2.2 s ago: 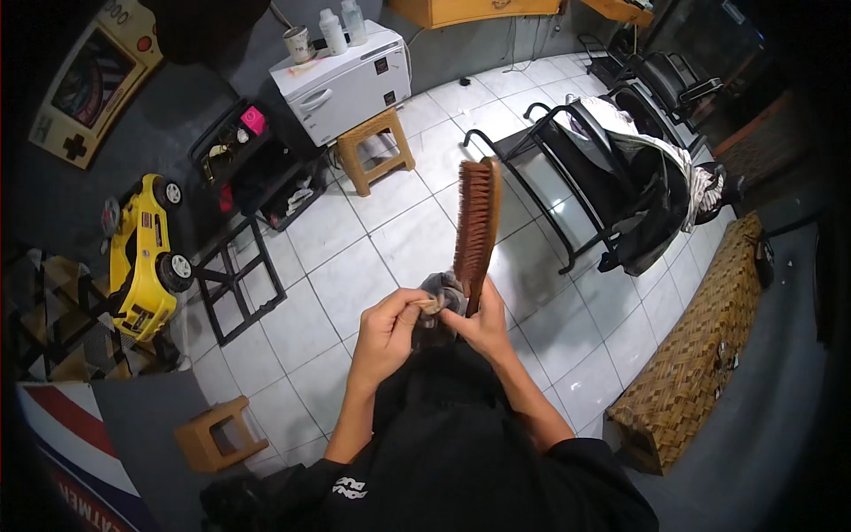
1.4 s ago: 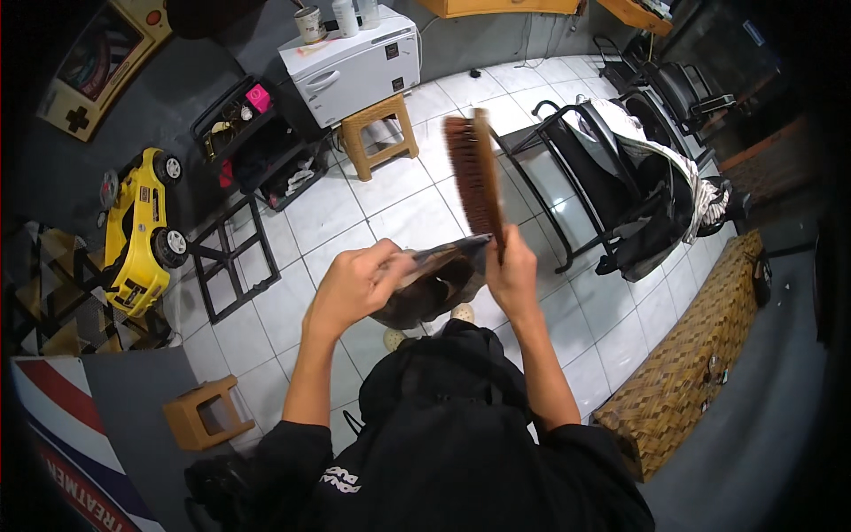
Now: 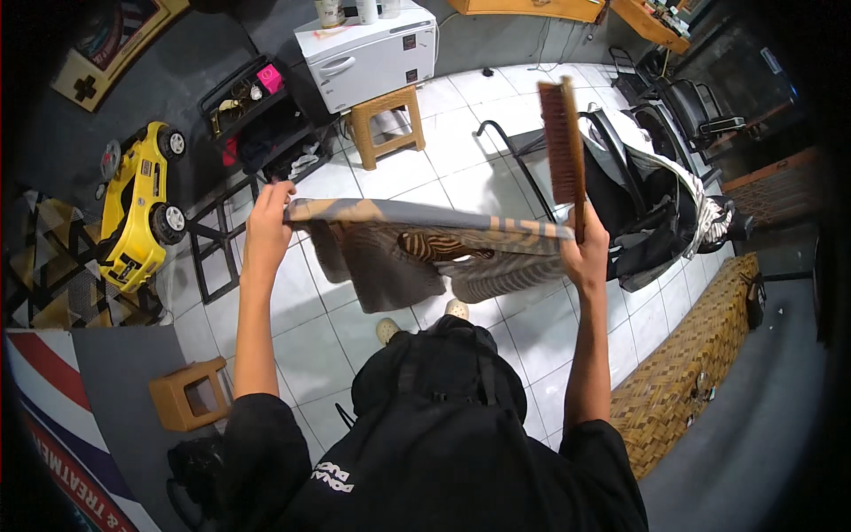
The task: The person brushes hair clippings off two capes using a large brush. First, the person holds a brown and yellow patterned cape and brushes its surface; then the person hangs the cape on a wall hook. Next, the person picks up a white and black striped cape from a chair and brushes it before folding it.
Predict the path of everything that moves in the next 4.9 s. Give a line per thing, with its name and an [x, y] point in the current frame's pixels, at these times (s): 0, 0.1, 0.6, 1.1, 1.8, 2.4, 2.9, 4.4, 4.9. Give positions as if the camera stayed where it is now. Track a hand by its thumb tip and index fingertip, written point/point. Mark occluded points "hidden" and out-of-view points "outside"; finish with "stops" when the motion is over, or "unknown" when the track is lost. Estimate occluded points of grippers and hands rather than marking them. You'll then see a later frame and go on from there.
large wooden brush: [565, 153] [523, 185] [588, 145] [479, 324] [471, 310] [635, 311] [504, 272] [624, 229] [465, 241]
brown and yellow patterned cape: [425, 247] [408, 257] [429, 229] [422, 269] [428, 268] [424, 236] [422, 286] [456, 272] [410, 285]
left hand: [276, 216]/[290, 187] [277, 227]/[284, 197] [266, 189]/[280, 160] [349, 355]/[356, 345] [357, 347]/[371, 327] [293, 266]/[255, 244] [326, 319]/[338, 302] [415, 255]/[352, 226] [441, 320]/[440, 289]
right hand: [566, 230]/[569, 221] [542, 260]/[554, 247] [578, 214]/[582, 205] [506, 355]/[508, 355] [500, 348]/[501, 339] [571, 256]/[586, 245] [526, 320]/[516, 305] [547, 306]/[551, 277] [462, 309]/[470, 282]

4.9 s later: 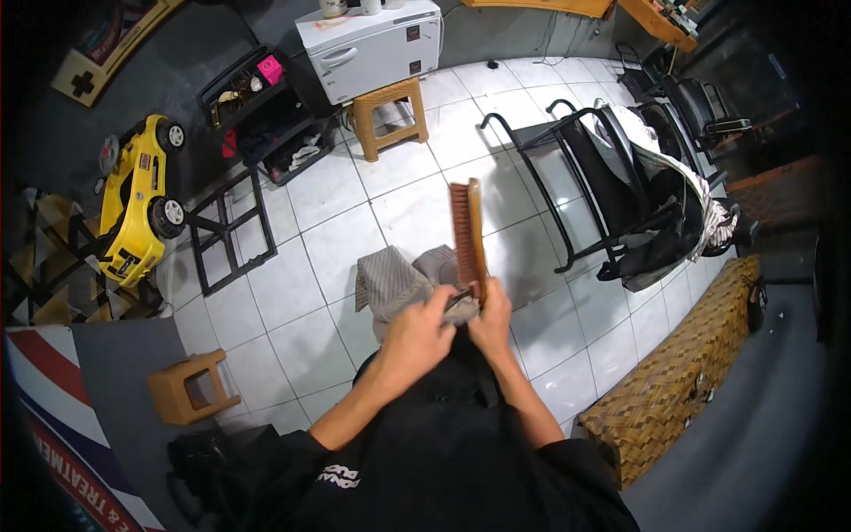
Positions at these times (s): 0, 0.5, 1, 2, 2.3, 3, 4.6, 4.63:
large wooden brush: [469, 239] [532, 213] [498, 272] [649, 227] [485, 283] [587, 209] [521, 283] [528, 276]
brown and yellow patterned cape: [412, 283] [425, 286] [416, 256] [418, 247] [423, 258] [425, 280] [429, 289] [429, 293]
left hand: [443, 320]/[443, 289] [313, 272]/[322, 252] [352, 321]/[342, 305] [282, 242]/[255, 232] [356, 338]/[359, 325] [299, 264]/[299, 248] [325, 331]/[333, 314] [317, 325]/[324, 306]
right hand: [465, 308]/[474, 281] [544, 269]/[550, 255] [530, 322]/[531, 309] [585, 254]/[597, 235] [517, 327]/[521, 320] [561, 257]/[564, 239] [528, 333]/[526, 319] [534, 328]/[533, 314]

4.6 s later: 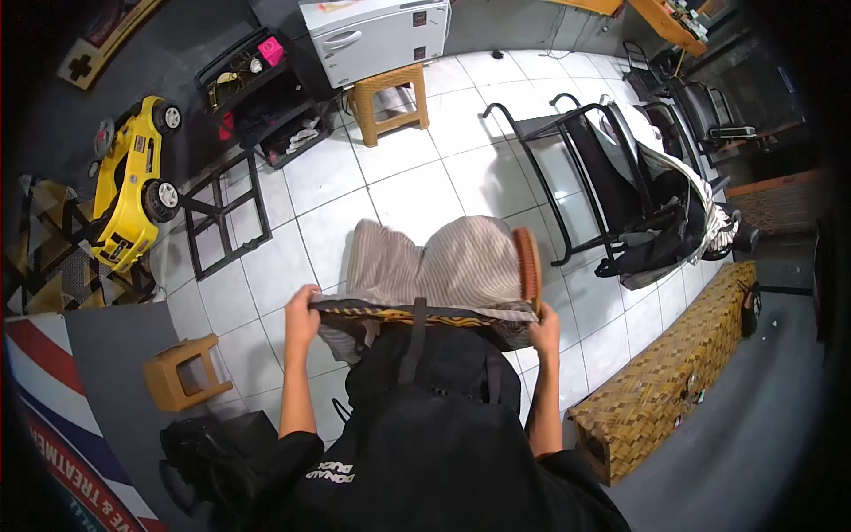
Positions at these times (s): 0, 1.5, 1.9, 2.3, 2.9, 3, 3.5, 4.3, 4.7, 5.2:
large wooden brush: [529, 269] [635, 246] [529, 270] [525, 253] [625, 266] [632, 260] [594, 270] [492, 330] [576, 245] [589, 253]
brown and yellow patterned cape: [428, 282] [487, 290] [464, 289] [448, 275] [494, 269] [508, 272] [466, 252] [418, 301] [438, 276] [446, 267]
left hand: [312, 312]/[319, 292] [420, 288]/[432, 280] [462, 273]/[478, 226] [403, 269]/[424, 255] [460, 280]/[464, 262] [443, 260]/[457, 246] [362, 243]/[385, 231] [342, 347]/[346, 336] [319, 262]/[330, 249] [350, 297]/[352, 288]
right hand: [533, 322]/[532, 308] [574, 294]/[592, 276] [480, 303]/[480, 280] [505, 290]/[503, 280] [559, 291]/[558, 274] [580, 283]/[580, 265] [558, 303]/[560, 292] [510, 359]/[511, 348] [563, 276]/[565, 259] [573, 287]/[573, 268]

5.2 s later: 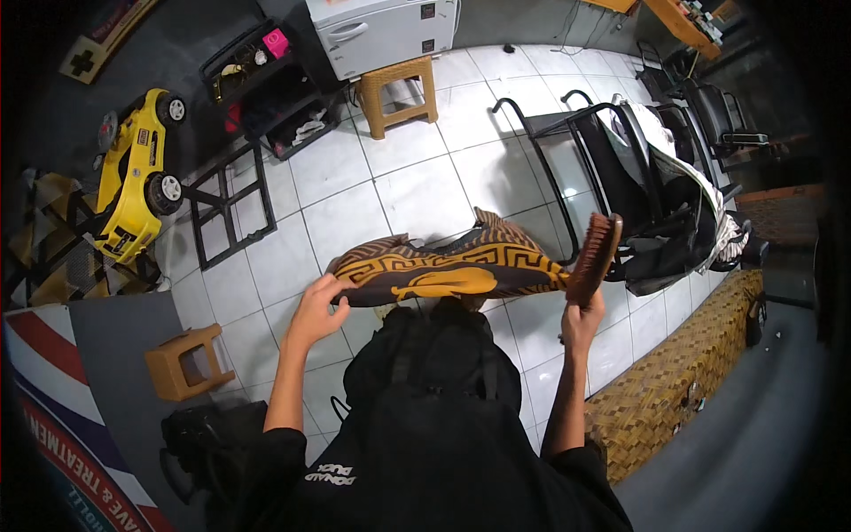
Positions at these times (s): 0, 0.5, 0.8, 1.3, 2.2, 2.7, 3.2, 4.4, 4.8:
large wooden brush: [593, 261] [525, 305] [550, 276] [572, 186] [547, 284] [554, 220] [409, 303] outside outside
brown and yellow patterned cape: [445, 270] [420, 297] [428, 299] [423, 250] [422, 301] [422, 297] [326, 430] outside outside
left hand: [348, 298]/[350, 288] [314, 321]/[315, 312] [310, 288]/[320, 269] [278, 213]/[291, 191] [350, 328]/[348, 323] [299, 332]/[299, 322] [296, 482]/[297, 474] outside outside
right hand: [575, 295]/[576, 275] [520, 345]/[516, 334] [545, 311]/[551, 297] [582, 226]/[585, 214] [536, 314]/[535, 313] [545, 250]/[541, 243] [408, 361]/[405, 346] outside outside

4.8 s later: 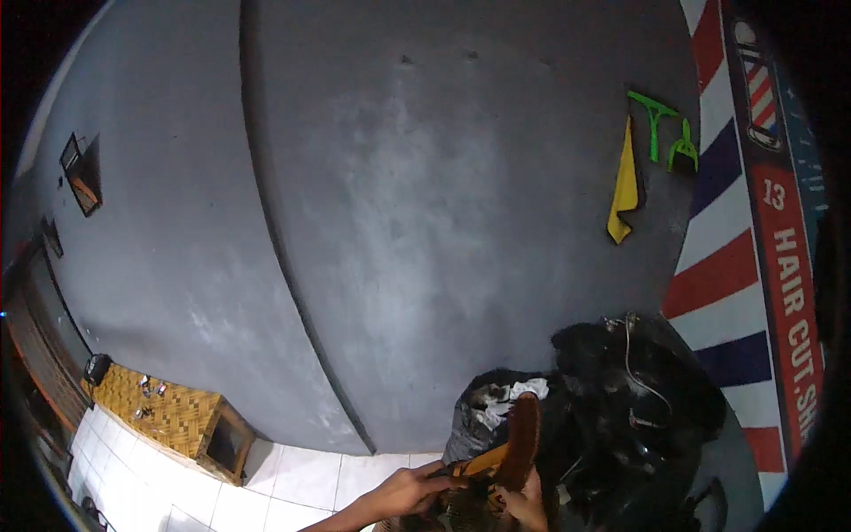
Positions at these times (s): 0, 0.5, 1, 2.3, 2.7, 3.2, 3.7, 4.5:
large wooden brush: [520, 443] [523, 268] [499, 57] [489, 71] [484, 131] [483, 242] [478, 346] [464, 411]
brown and yellow patterned cape: [465, 492] [458, 313] [464, 198] [483, 202] [483, 230] [477, 219] [490, 254] [491, 275]
left hand: [437, 493]/[463, 476] [447, 303]/[463, 278] [445, 107]/[452, 89] [489, 88]/[469, 74] [492, 171]/[466, 143] [490, 277]/[473, 252] [471, 365]/[465, 347] [463, 425]/[459, 419]
right hand: [498, 483]/[506, 462] [495, 306]/[505, 303] [493, 91]/[500, 89] [494, 102]/[498, 98] [494, 173]/[498, 149] [499, 269]/[500, 257] [499, 346]/[499, 339] [491, 423]/[489, 411]

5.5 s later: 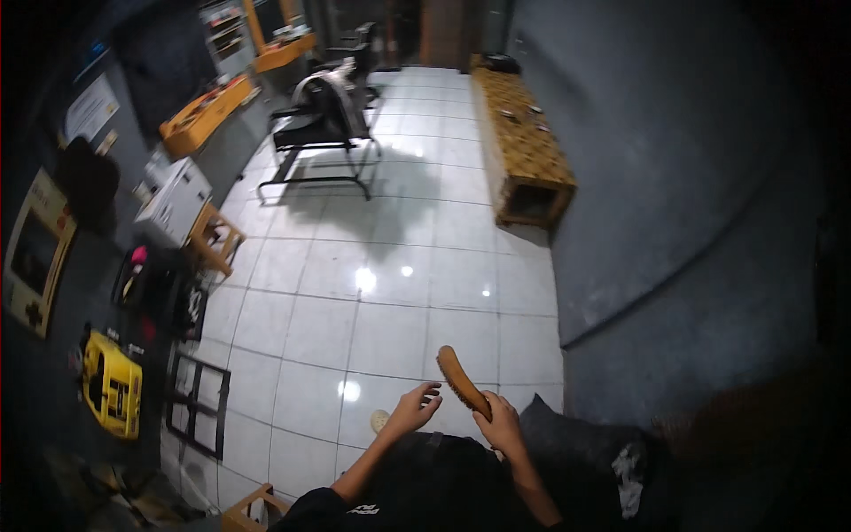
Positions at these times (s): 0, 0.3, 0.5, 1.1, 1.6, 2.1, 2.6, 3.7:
large wooden brush: [463, 382] [355, 345] [343, 307] [341, 169] [313, 126] [321, 87] stops
left hand: [440, 398]/[437, 385] [342, 358]/[340, 350] [325, 327]/[324, 322] [297, 197]/[295, 195] [292, 139]/[293, 139] [299, 105]/[299, 106] [304, 96]/[306, 94] [314, 90]/[324, 82]
right hand: [476, 413]/[482, 395] [377, 372]/[380, 350] [360, 332]/[364, 312] [350, 180]/[354, 174] [317, 132]/[323, 128] [314, 95]/[324, 92] [314, 94]/[324, 86] [317, 93]/[326, 85]

